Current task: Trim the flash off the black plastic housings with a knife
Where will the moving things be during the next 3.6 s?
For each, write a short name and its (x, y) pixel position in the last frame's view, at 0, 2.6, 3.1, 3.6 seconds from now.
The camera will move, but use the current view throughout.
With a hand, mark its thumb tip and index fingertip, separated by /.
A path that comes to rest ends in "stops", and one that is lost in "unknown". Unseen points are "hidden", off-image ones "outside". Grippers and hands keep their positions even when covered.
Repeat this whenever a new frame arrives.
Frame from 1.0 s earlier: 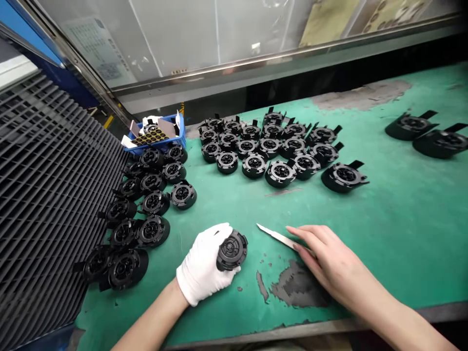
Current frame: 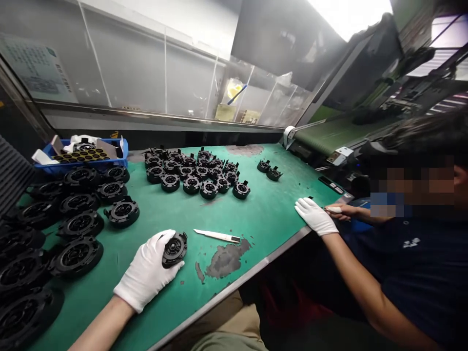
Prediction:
black round plastic housing: (174, 250) hidden hidden (171, 269)
white-handled trimming knife: (218, 236) (218, 232) (220, 232) (214, 227)
right hand: (286, 217)/(285, 205) (205, 253)/(213, 247) (208, 251)/(215, 251) (214, 239)/(221, 240)

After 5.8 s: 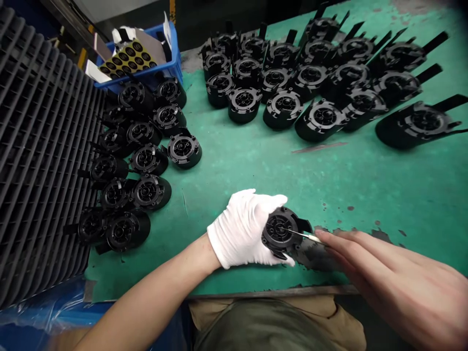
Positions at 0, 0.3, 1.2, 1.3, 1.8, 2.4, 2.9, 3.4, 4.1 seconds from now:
black round plastic housing: (282, 231) (281, 230) (281, 230) (282, 229) (280, 224) (258, 233) (258, 233) (255, 229) (256, 228)
white-handled trimming knife: (319, 240) (319, 239) (321, 235) (323, 239) (336, 235) (303, 227) (315, 225) (292, 235) (286, 235)
left hand: (302, 274)/(285, 202) (304, 275)/(285, 205) (302, 271)/(284, 203) (304, 273)/(284, 206) (290, 253)/(278, 186) (272, 275)/(249, 199) (276, 277)/(245, 203) (272, 264)/(245, 195) (277, 262)/(252, 220)

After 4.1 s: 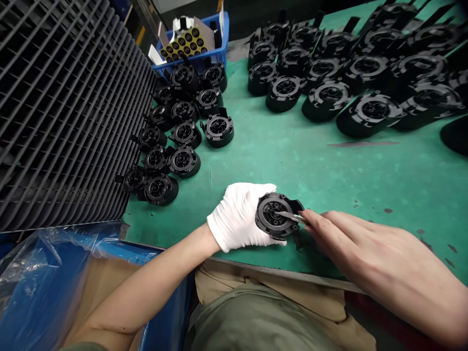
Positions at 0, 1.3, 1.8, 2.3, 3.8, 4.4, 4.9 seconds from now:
white-handled trimming knife: (309, 221) (316, 188) (309, 184) (307, 181) (300, 174) (303, 173) (322, 179)
left hand: (292, 248)/(273, 206) (279, 262)/(279, 186) (279, 259)/(280, 185) (279, 257)/(282, 194) (280, 256)/(283, 180) (280, 258)/(287, 183) (277, 259)/(281, 195)
right hand: (340, 243)/(295, 223) (320, 182)/(292, 193) (311, 183)/(290, 199) (302, 184)/(288, 199) (291, 185)/(299, 196) (288, 190)/(299, 196) (311, 188)/(298, 203)

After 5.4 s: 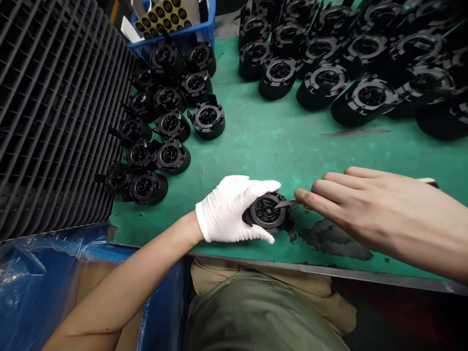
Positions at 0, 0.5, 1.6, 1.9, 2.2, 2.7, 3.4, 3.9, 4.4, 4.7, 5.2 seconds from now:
black round plastic housing: (268, 212) (269, 211) (268, 212) (268, 211) (269, 210) (269, 211) (268, 210) (270, 209) (280, 205) stops
white-handled trimming knife: (329, 197) (319, 211) (312, 217) (313, 216) (311, 218) (310, 222) (312, 210) (328, 214) (326, 223) (315, 225) (313, 227)
left hand: (274, 251)/(278, 185) (274, 252)/(276, 185) (273, 250)/(275, 185) (273, 250)/(276, 185) (273, 249)/(276, 185) (274, 249)/(276, 185) (275, 245)/(276, 186) (284, 246)/(277, 186) (287, 246)/(275, 176) (289, 234)/(278, 186) (294, 231)/(279, 190)
right hand: (332, 199)/(299, 200) (342, 227)/(297, 211) (336, 233)/(299, 210) (352, 242)/(297, 213) (349, 245)/(297, 215) (341, 239)/(300, 217) (336, 219)/(296, 211) (323, 229)/(303, 213) (323, 233)/(313, 219) (312, 236)/(311, 237) (319, 238)/(308, 237)

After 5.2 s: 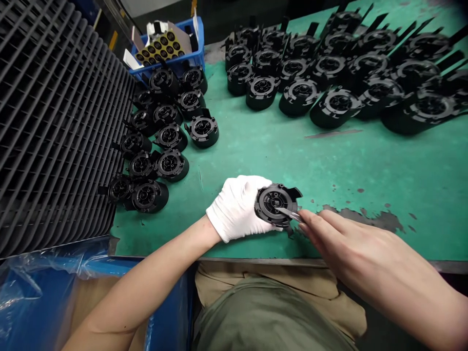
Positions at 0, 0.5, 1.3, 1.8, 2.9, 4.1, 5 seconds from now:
white-handled trimming knife: (307, 220) (308, 220) (307, 220) (311, 210) (307, 225) (325, 211) (313, 211)
right hand: (313, 229)/(304, 231) (316, 231)/(305, 227) (346, 235)/(300, 218) (335, 215)/(312, 217) (338, 242)/(302, 222) (325, 209)/(314, 216) (328, 212)/(323, 228)

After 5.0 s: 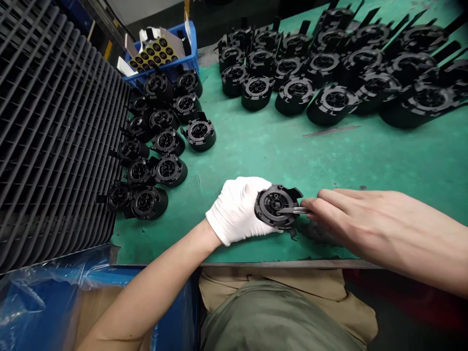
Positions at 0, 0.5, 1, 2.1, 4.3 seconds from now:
black round plastic housing: (276, 207) (276, 206) (276, 206) (234, 154) (270, 197)
white-handled trimming knife: (314, 211) hidden hidden (350, 196) (328, 184)
left hand: (287, 224)/(274, 192) (289, 223)/(273, 196) (286, 223)/(272, 199) (263, 167)/(229, 127) (257, 216)/(277, 172)

